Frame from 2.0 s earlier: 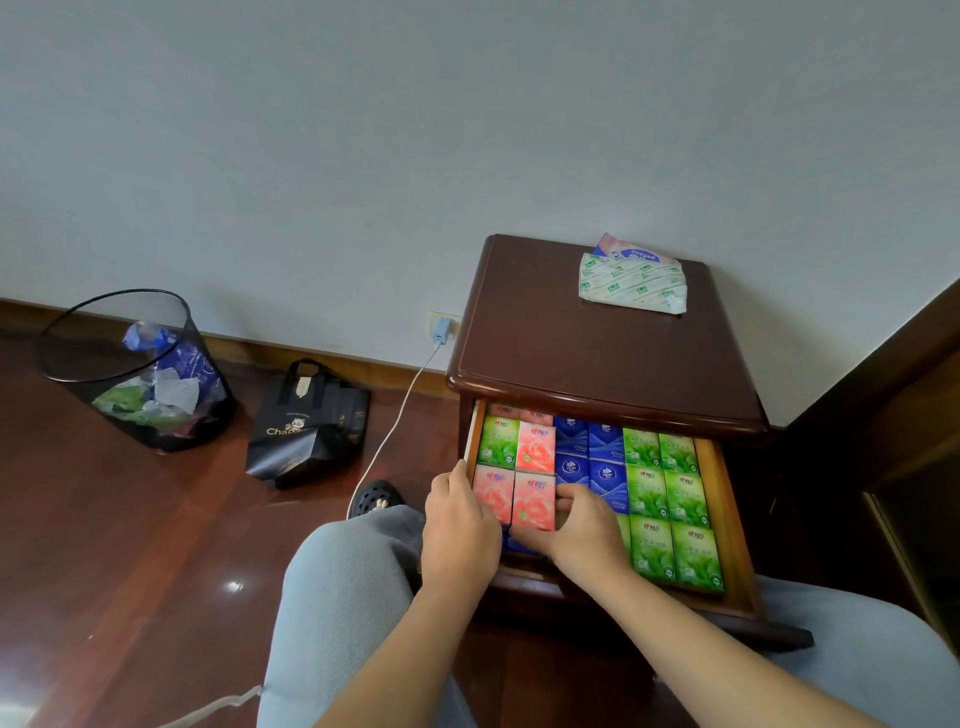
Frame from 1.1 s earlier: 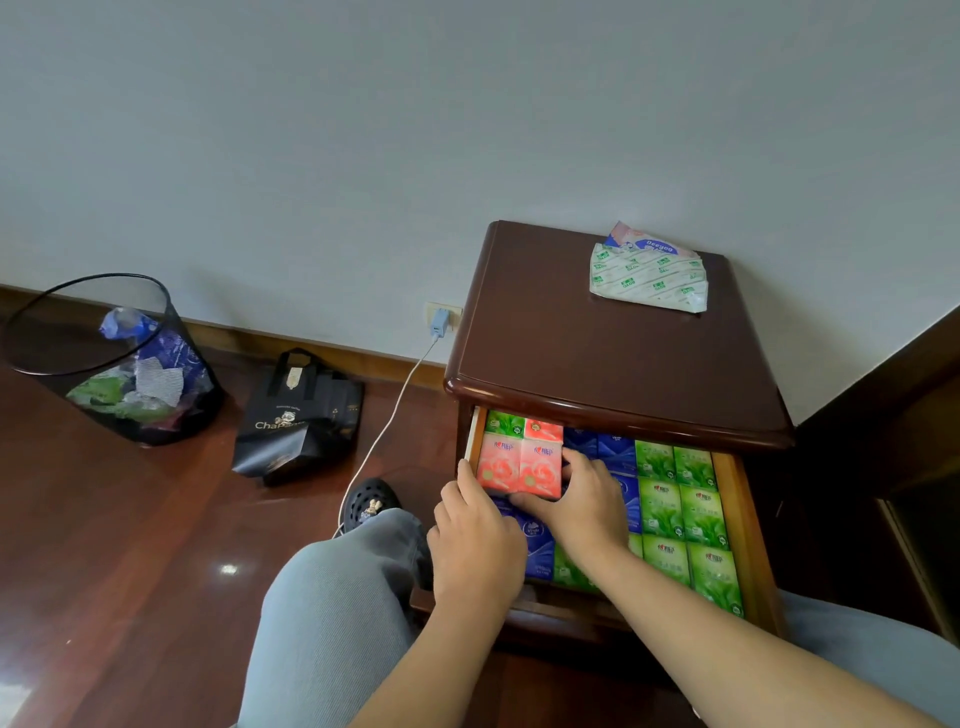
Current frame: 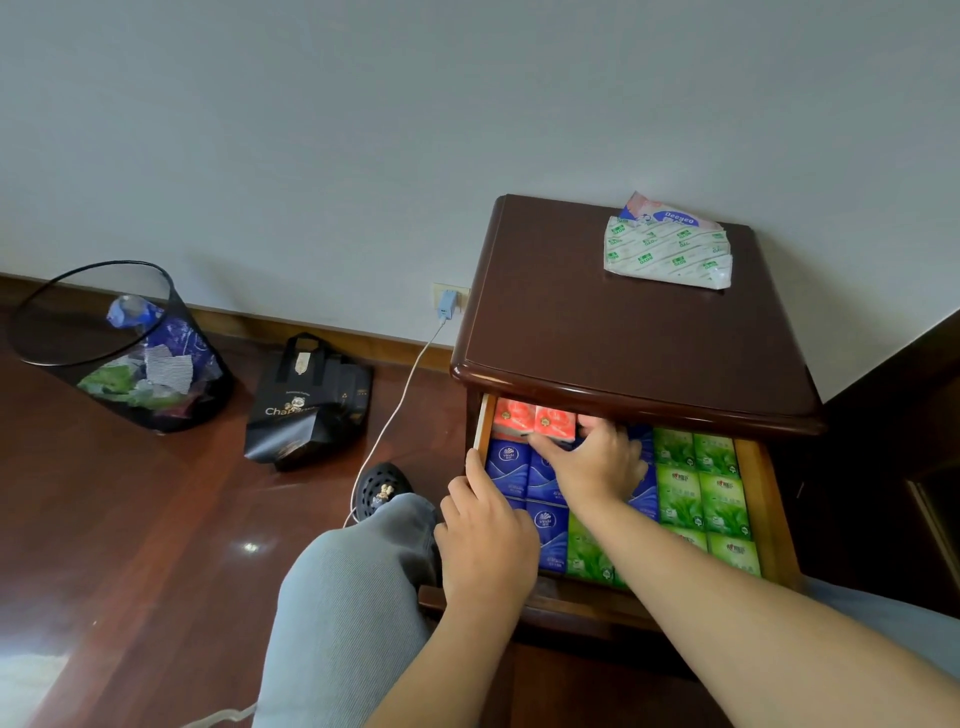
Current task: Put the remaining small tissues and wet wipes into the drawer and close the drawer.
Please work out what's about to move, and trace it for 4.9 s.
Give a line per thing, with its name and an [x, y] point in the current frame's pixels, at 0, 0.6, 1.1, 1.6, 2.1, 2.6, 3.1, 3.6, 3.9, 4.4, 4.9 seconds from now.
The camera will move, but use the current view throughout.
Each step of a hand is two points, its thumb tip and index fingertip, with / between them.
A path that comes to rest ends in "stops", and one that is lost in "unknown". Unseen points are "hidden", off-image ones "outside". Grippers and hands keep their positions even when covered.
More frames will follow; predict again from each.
white and green soft tissue pack: [667, 252] [667, 252] [667, 252] [669, 307] [673, 473] [669, 494] [653, 461] [652, 439] stops
left hand: [507, 500]/[469, 448] [603, 362]/[576, 322] [628, 325]/[586, 281] [634, 360]/[592, 290] [612, 498]/[621, 455] [594, 529]/[612, 458] [609, 547]/[622, 502] [613, 502]/[609, 447] [617, 494]/[612, 443] [634, 373]/[609, 333] [623, 307]/[601, 270]
right hand: [527, 431]/[578, 432] [683, 364]/[688, 349] [666, 292]/[708, 246] [676, 345]/[686, 316] [738, 510]/[714, 474] [704, 528]/[709, 507] [687, 516]/[695, 471] [695, 483]/[700, 446] [693, 481]/[708, 445] [710, 388]/[721, 362] [656, 260]/[700, 227]

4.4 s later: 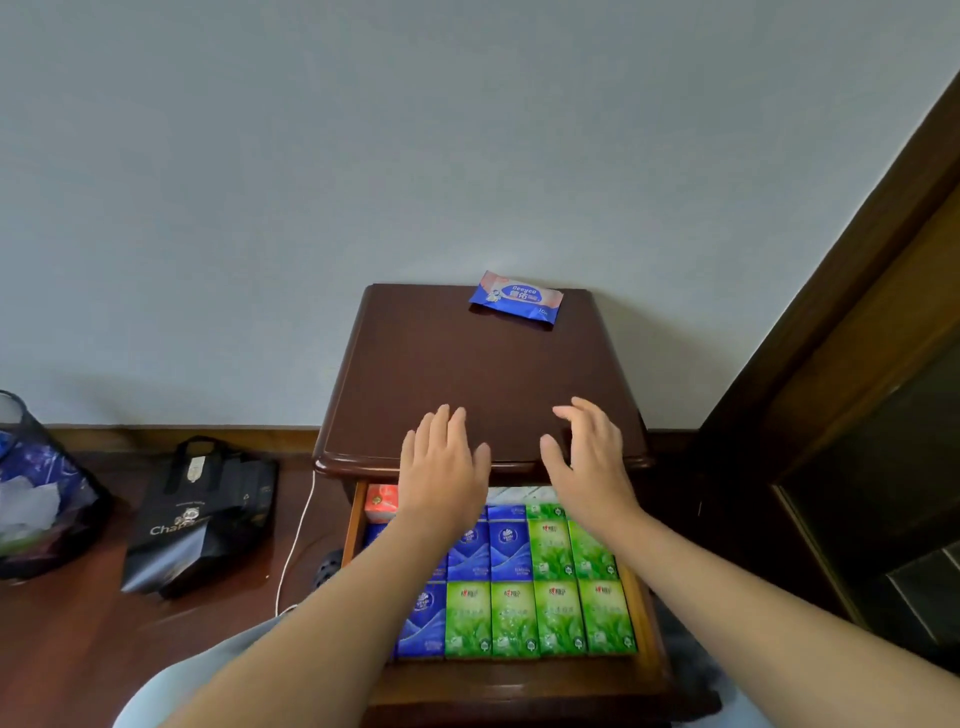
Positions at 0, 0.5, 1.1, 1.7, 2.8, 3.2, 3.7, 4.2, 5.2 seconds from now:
blue and pink wet wipes pack: [518, 297] [512, 295] [505, 372] [511, 572] [532, 622] [532, 622] [532, 622] [532, 622] hidden
wooden drawer full of blue and green tissue packs: [499, 591] [499, 591] [499, 591] [499, 591] [491, 591] [492, 589] [490, 566] [490, 530] [488, 485]
left hand: [479, 441]/[458, 406] [476, 378]/[456, 346] [471, 387]/[452, 347] [474, 609]/[475, 557] outside/[451, 701] [462, 723]/[450, 695] [431, 666]/[451, 666] [440, 664]/[445, 579] [453, 583]/[447, 495]
right hand: [548, 443]/[557, 418] [506, 330]/[540, 297] [500, 393]/[517, 361] [511, 601]/[514, 525] [567, 716]/[576, 691] [572, 710]/[578, 683] [570, 662]/[587, 672] [552, 666]/[549, 586] [530, 569]/[540, 489]

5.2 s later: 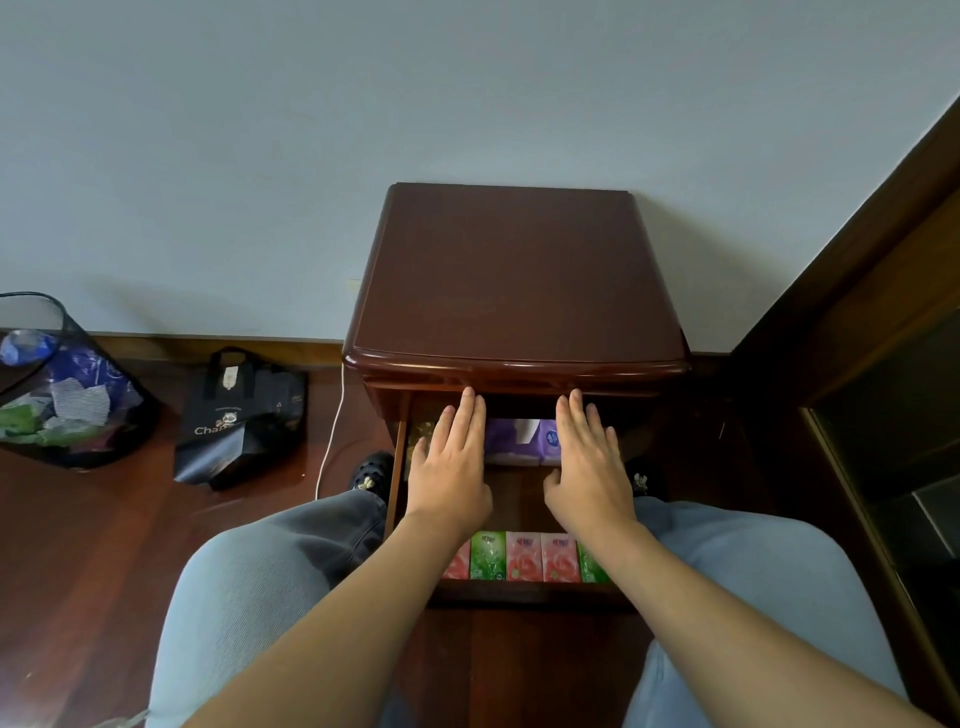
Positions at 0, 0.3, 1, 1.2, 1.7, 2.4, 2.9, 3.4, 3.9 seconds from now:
wooden drawer with gold tissue box and purple pack: [518, 507] [518, 507] [511, 514] [509, 515] [512, 509] [508, 470] [509, 447] [509, 430] [511, 430]
left hand: [481, 475]/[477, 393] [484, 469]/[479, 389] [513, 596]/[500, 551] [488, 611]/[489, 567] [461, 588]/[476, 562] [469, 550]/[478, 539] [463, 543]/[474, 467] [447, 509]/[459, 435] [457, 502]/[463, 426]
right hand: [555, 466]/[569, 392] [552, 462]/[567, 388] [534, 600]/[554, 560] [551, 614]/[557, 576] [569, 594]/[571, 566] [574, 549]/[565, 544] [546, 545]/[558, 475] [545, 503]/[560, 434] [543, 492]/[549, 432]

